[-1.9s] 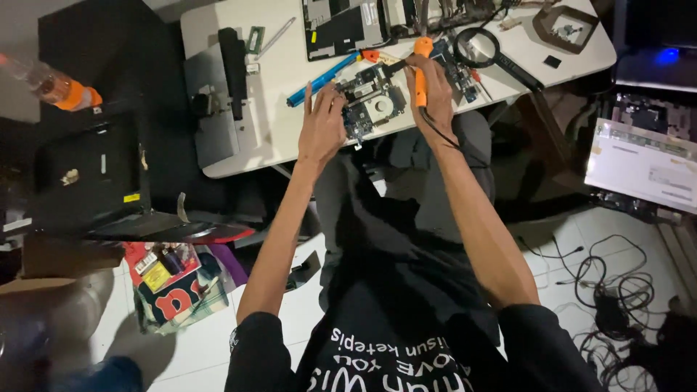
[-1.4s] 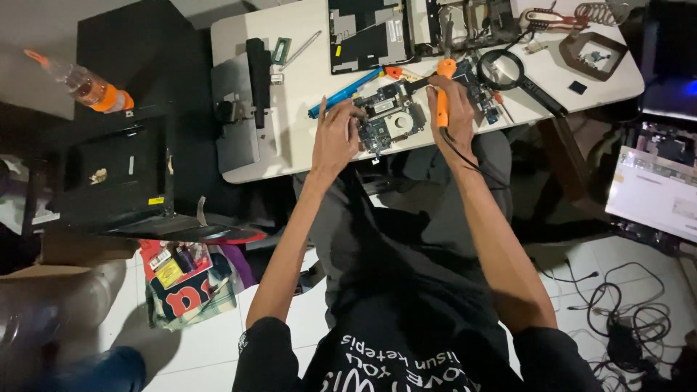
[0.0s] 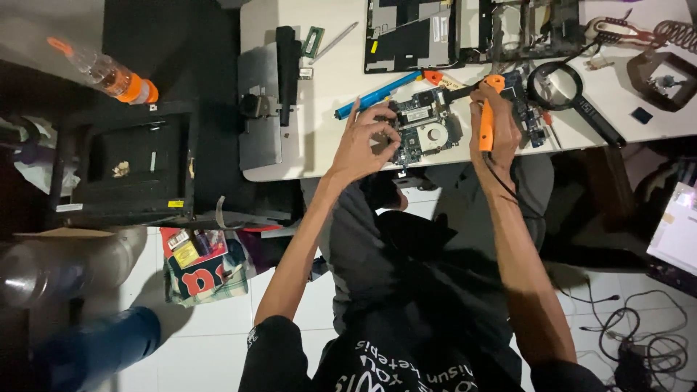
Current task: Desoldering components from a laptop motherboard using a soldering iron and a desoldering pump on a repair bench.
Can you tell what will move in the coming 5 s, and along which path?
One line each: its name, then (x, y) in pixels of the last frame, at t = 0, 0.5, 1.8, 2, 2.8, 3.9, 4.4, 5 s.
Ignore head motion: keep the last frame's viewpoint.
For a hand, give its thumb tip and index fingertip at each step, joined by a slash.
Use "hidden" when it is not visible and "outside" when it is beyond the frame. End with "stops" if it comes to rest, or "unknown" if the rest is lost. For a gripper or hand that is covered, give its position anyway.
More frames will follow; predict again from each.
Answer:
orange soldering iron: (490, 96) (493, 97) (479, 108) stops
right hand: (475, 103)/(481, 87) (481, 105)/(496, 84) (479, 96)/(474, 105) (471, 100)/(469, 107) stops

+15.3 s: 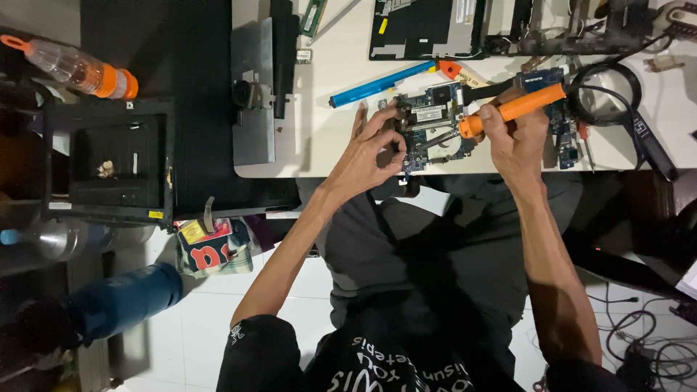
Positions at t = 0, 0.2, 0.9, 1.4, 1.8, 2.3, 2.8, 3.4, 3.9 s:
orange soldering iron: (491, 118) (491, 118) (496, 115) (520, 107) (515, 106) stops
left hand: (405, 152)/(404, 147) (404, 151)/(404, 148) (398, 147)/(402, 137) (339, 112)/(357, 119) (389, 149)/(389, 144) (410, 174)/(397, 154) (419, 165)/(403, 152) (409, 163)/(404, 151) (404, 167)/(408, 151)
right hand: (488, 106)/(488, 112) (490, 107)/(490, 113) (496, 102)/(493, 108) (535, 91)/(534, 102) (529, 88)/(524, 105) (530, 88)/(533, 93) (526, 91)/(523, 102) (524, 92)/(523, 105) (527, 94)/(528, 100)

